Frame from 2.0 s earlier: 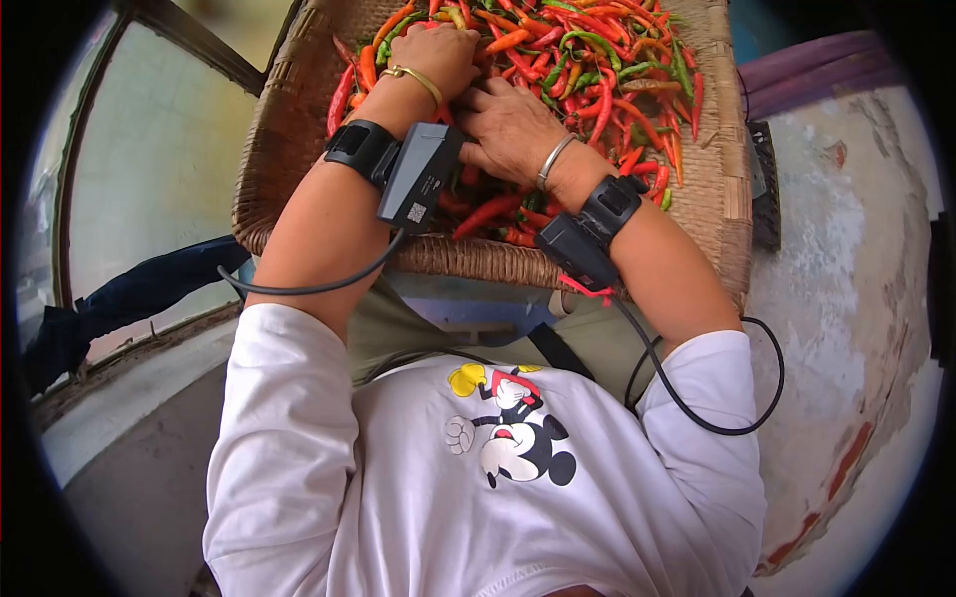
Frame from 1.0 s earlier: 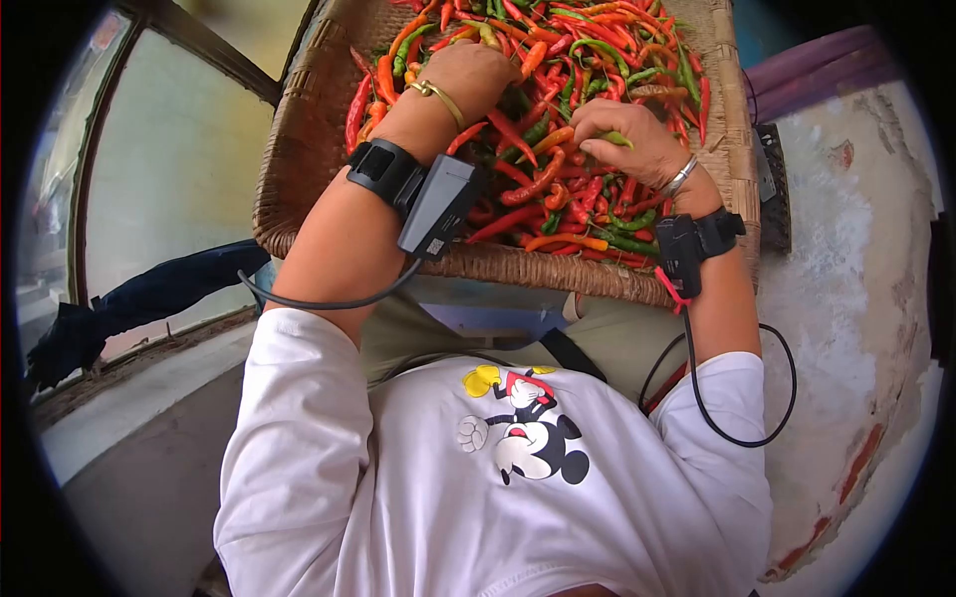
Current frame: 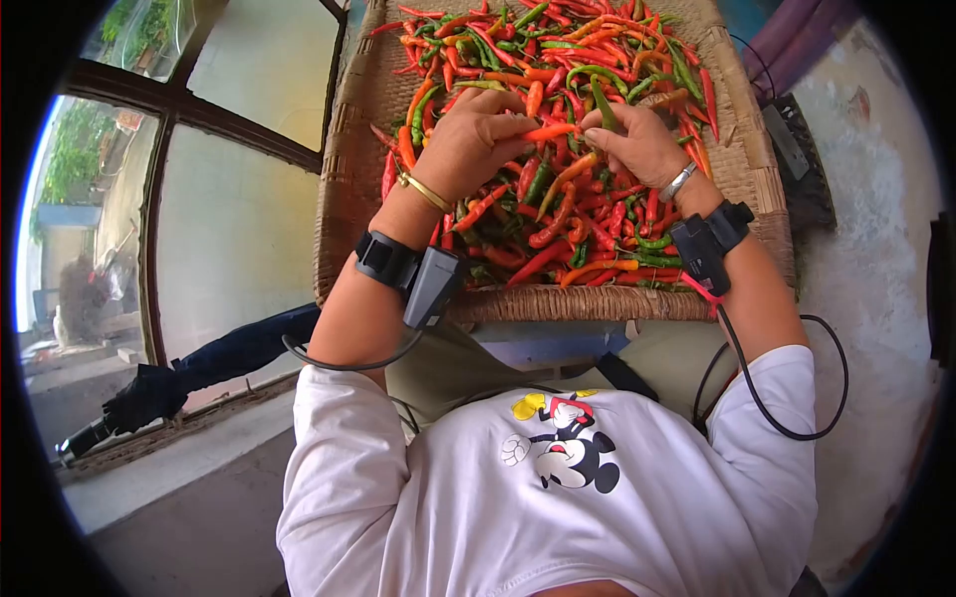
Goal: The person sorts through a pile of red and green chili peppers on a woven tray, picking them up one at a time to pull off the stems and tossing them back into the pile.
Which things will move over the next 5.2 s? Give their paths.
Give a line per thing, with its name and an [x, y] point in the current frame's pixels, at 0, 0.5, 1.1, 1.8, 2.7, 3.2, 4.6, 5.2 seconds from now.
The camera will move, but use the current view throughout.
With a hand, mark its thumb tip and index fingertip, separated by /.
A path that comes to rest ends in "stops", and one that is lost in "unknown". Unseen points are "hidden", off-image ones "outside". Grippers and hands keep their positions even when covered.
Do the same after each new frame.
long green chili pepper: [603, 104] [578, 137] [566, 142] [600, 99] [555, 59] [558, 66] [612, 73] hidden
orange-red chili pepper: [545, 133] [507, 84] [516, 94] hidden hidden hidden hidden hidden
left hand: [525, 149]/[533, 132] [512, 92]/[532, 86] [498, 84]/[504, 96] outside [571, 116]/[569, 109] [579, 115]/[577, 116] [569, 127]/[570, 131] [561, 107]/[563, 130]
right hand: [588, 136]/[589, 132] [555, 159]/[554, 151] [561, 169]/[572, 154] [589, 115]/[602, 127] [596, 108]/[585, 100] [576, 144]/[586, 136] [631, 84]/[610, 100] [639, 62]/[616, 58]

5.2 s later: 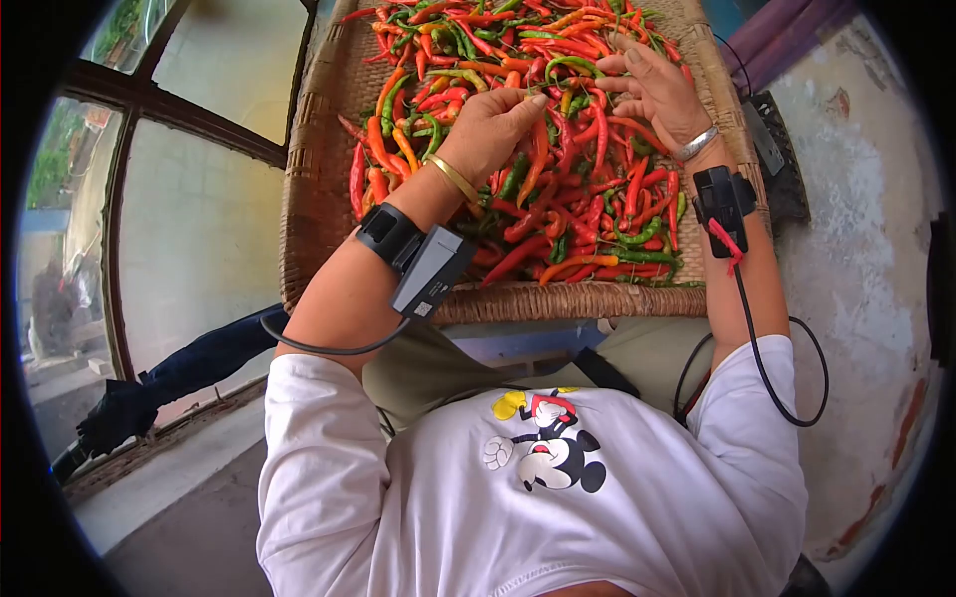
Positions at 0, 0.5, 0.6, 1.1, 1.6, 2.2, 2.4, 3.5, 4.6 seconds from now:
small red chili pepper: hidden hidden hidden [573, 114] [573, 108] [576, 113] [570, 106] [208, 229] hidden
long orange chili pepper: hidden hidden hidden hidden hidden hidden hidden [521, 210] [517, 190]
left hand: [546, 97]/[545, 122] [541, 102]/[539, 127] [535, 100]/[540, 122] [566, 129]/[563, 133] [563, 132]/[558, 147] [572, 135]/[565, 115] [569, 133]/[569, 132] [207, 240]/[219, 238] [209, 232]/[216, 221]
right hand: [629, 55]/[603, 50] [562, 164]/[554, 146] [558, 140]/[559, 127] [587, 94]/[572, 93] [598, 82]/[583, 79] [589, 92]/[577, 81] [582, 94]/[571, 78] [548, 184]/[524, 184] [555, 168]/[538, 160]

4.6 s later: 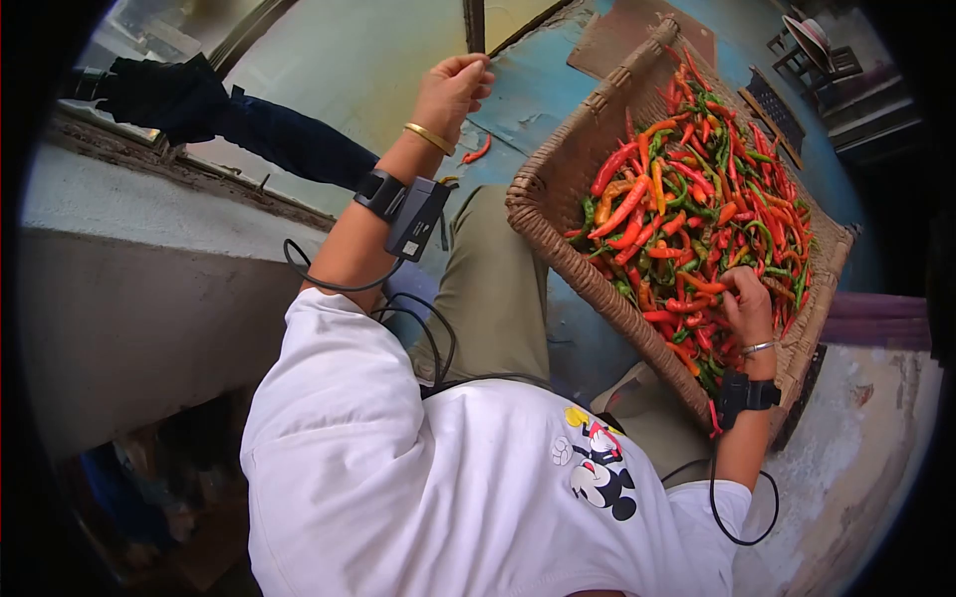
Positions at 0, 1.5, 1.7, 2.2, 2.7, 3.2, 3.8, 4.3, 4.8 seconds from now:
long orange chili pepper: [702, 284] [826, 239] hidden hidden hidden hidden hidden hidden hidden
long red chili pepper: hidden [756, 294] [756, 294] [745, 304] [788, 284] [787, 280] hidden hidden hidden
left hand: [481, 62]/[488, 62] [741, 269]/[731, 265] [729, 270]/[726, 262] [717, 281]/[716, 275] [746, 287]/[745, 277] [748, 284]/[749, 276] [720, 280]/[719, 273] [720, 282]/[719, 275] [726, 290]/[731, 279]
right hand: [731, 293]/[730, 280] [835, 274]/[830, 265] [806, 267]/[801, 256] [750, 300]/[749, 291] [785, 279]/[779, 279] [802, 276]/[795, 279] [748, 298]/[744, 280] [744, 294]/[746, 288] [779, 296]/[778, 297]

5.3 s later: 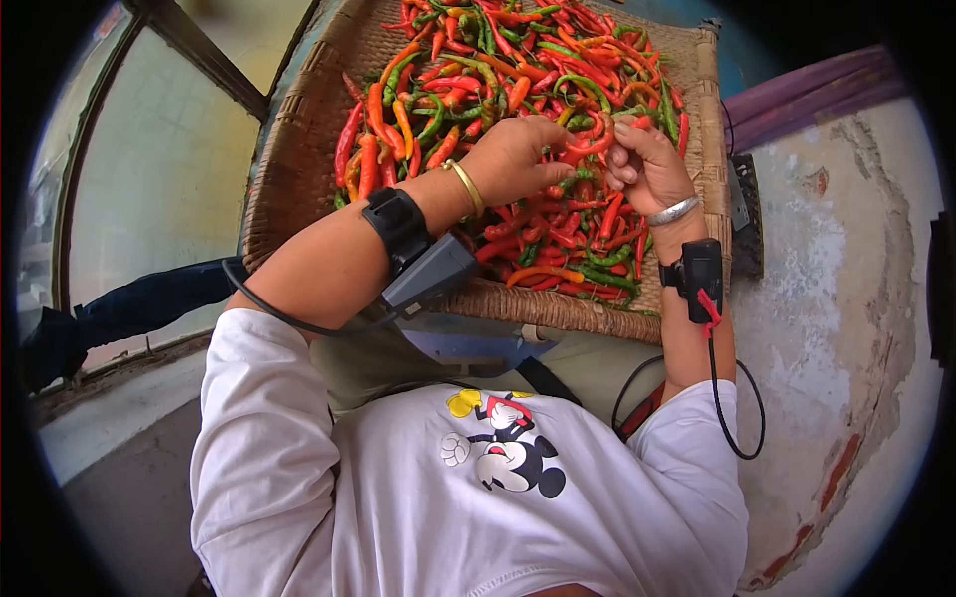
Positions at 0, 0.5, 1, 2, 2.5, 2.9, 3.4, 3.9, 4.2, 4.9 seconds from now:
slender red chili pepper: [639, 124] [623, 128] [631, 130] [603, 134] [630, 133] [641, 132] [610, 152] [589, 148] [591, 148] [564, 141]
curved red chili pepper: [595, 143] [582, 127] [547, 82] hidden hidden hidden hidden hidden hidden hidden
thick red chili pepper: hidden hidden [555, 170] [555, 170] [555, 170] [583, 162] [581, 167] outside stops
left hand: [565, 178]/[566, 150] [576, 153]/[571, 134] [543, 79]/[562, 93] [207, 224]/[199, 225] [537, 149]/[536, 120] [569, 184]/[556, 173] [556, 206]/[554, 197] [537, 93]/[537, 83] [578, 146]/[578, 129] [554, 109]/[548, 123]
right hand: [622, 125]/[618, 127] [602, 128]/[596, 132] [606, 131]/[602, 132] [582, 135]/[577, 132] [611, 134]/[604, 133] [626, 126]/[615, 129] [617, 126]/[606, 141] [586, 145]/[579, 147] [574, 156]/[572, 158] [576, 156]/[572, 179]

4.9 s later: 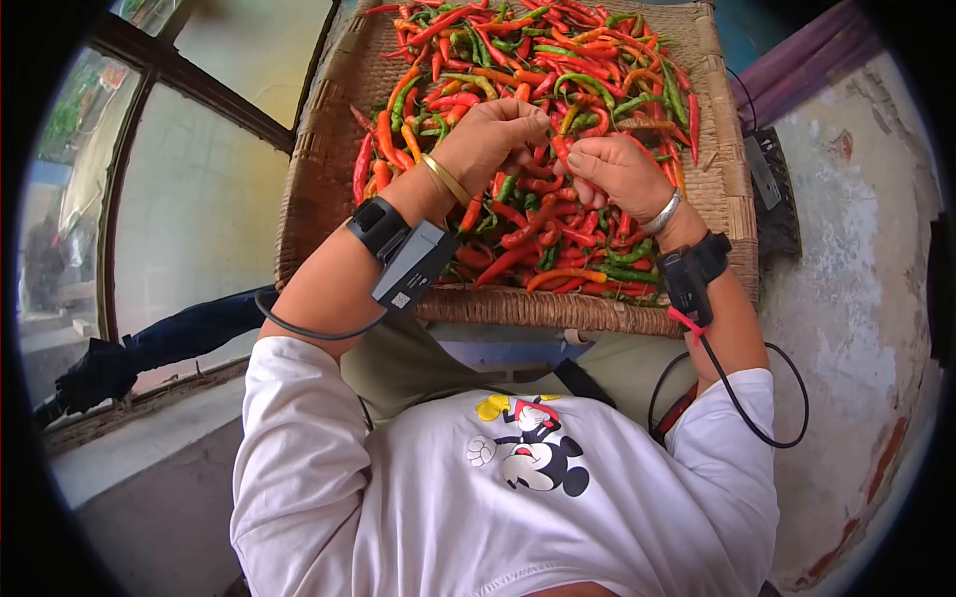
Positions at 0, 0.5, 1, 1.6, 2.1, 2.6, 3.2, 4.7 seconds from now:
short orange chili pepper: hidden hidden hidden [576, 179] [567, 148] hidden hidden hidden
left hand: [542, 112]/[540, 127] [429, 32]/[445, 34] [549, 181]/[546, 170] [547, 178]/[548, 157] [569, 172]/[557, 168] [483, 68]/[493, 73] [544, 170]/[548, 151] [554, 145]/[554, 140]
right hand: [570, 156]/[573, 179] [621, 110]/[603, 121] [582, 193]/[585, 185] [599, 155]/[598, 154] [608, 120]/[590, 128] [555, 189]/[549, 182] [559, 186]/[563, 184] [546, 188]/[535, 166]

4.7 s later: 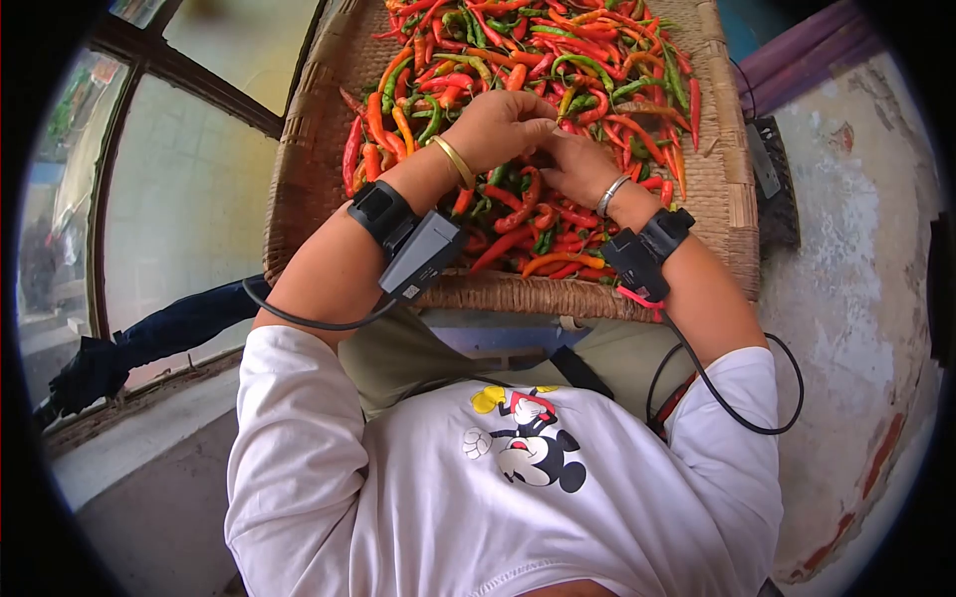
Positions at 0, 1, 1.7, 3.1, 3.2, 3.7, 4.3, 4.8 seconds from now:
left hand: [551, 126]/[551, 120] [552, 133]/[546, 126] [456, 5]/[474, 10] [551, 155]/[553, 151] [551, 150]/[552, 145] [549, 152]/[548, 145] [543, 166]/[547, 160] [539, 146]/[541, 139]
right hand: [542, 170]/[531, 148] [606, 106]/[574, 98] [680, 81]/[672, 75] [646, 100]/[652, 87] [652, 115]/[654, 105] [637, 150]/[640, 129] [577, 61]/[603, 32] [597, 99]/[594, 63]

